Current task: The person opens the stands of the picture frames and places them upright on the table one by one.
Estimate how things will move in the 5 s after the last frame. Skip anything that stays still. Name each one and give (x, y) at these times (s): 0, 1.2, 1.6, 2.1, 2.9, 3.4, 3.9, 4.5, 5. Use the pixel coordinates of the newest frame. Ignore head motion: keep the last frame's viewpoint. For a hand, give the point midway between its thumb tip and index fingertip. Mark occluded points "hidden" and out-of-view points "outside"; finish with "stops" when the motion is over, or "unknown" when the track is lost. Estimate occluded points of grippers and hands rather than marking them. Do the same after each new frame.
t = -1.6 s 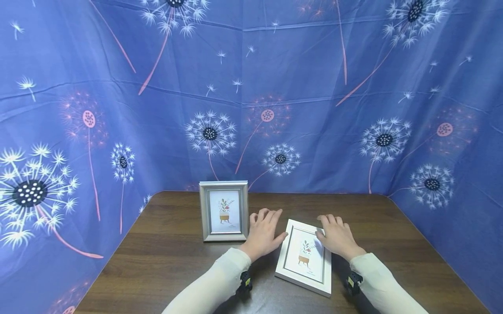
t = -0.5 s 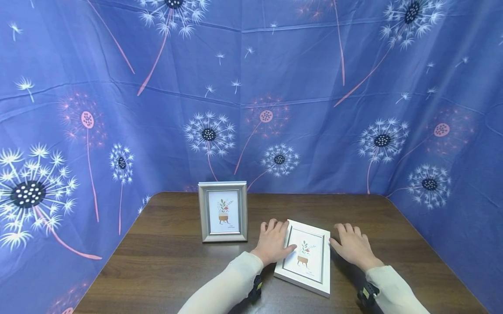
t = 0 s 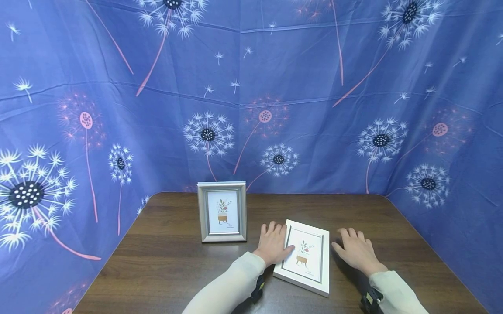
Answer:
white picture frame: (303, 256) (303, 256) (304, 256) (304, 256) (305, 263) (307, 268) (306, 266) (304, 261) (304, 260)
left hand: (295, 238) (296, 231) (300, 229) (305, 230) (302, 236) (303, 241) (301, 240) (300, 233) (301, 229)

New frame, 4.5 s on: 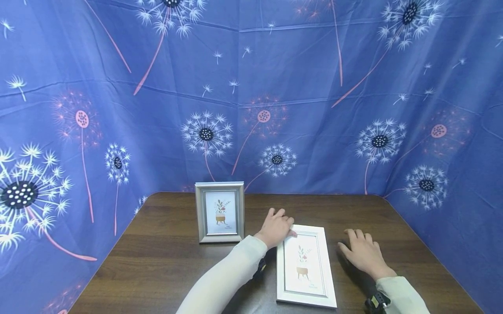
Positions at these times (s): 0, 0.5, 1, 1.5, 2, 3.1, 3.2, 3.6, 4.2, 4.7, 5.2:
white picture frame: (303, 263) (302, 262) (302, 261) (300, 255) (300, 254) (296, 244) (295, 243) (292, 237) (289, 234) (289, 237) (292, 240)
left hand: (298, 234) (299, 230) (298, 229) (296, 224) (295, 224) (297, 220) (296, 221) (296, 219) (289, 223) (284, 224) (282, 221)
right hand: (350, 240) (349, 237) (349, 236) (349, 234) (350, 232) (353, 230) (353, 230) (351, 231) (346, 231) (341, 232) (336, 232)

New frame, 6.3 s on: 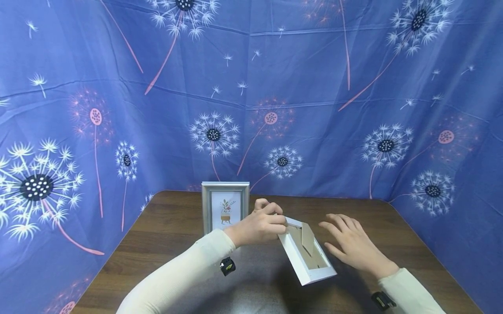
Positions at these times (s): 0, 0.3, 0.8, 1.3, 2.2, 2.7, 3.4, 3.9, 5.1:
left hand: (287, 232) (289, 236) (293, 240) (295, 240) (294, 240) (292, 241) (293, 241) (295, 240) (297, 236)
right hand: (330, 236) (325, 238) (320, 238) (321, 238) (327, 236) (331, 233) (332, 232) (334, 229) (349, 227)

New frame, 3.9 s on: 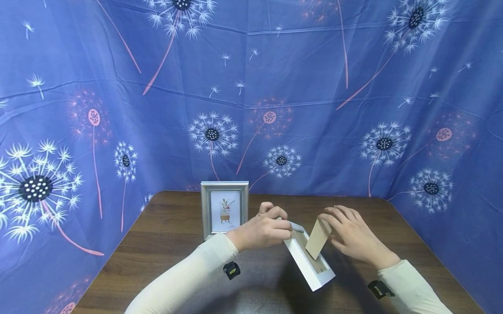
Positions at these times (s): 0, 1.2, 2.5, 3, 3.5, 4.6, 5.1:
white picture frame: (307, 254) (303, 251) (290, 234) (290, 233) (288, 236) (289, 232) (290, 231)
left hand: (294, 238) (296, 234) (291, 217) (291, 213) (290, 212) (290, 209) (291, 207)
right hand: (333, 228) (348, 225) (346, 230) (343, 233) (341, 233) (325, 241) (320, 246)

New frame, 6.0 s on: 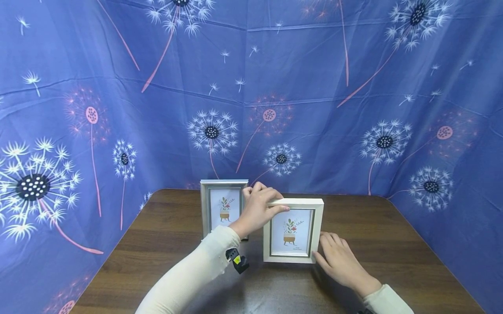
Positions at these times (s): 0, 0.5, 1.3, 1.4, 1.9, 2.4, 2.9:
white picture frame: (291, 231) (289, 230) (281, 232) (280, 233) stops
left hand: (292, 206) (290, 203) (283, 202) (282, 203) (282, 206) (282, 209) (280, 210)
right hand: (321, 249) (320, 246) (310, 251) stops

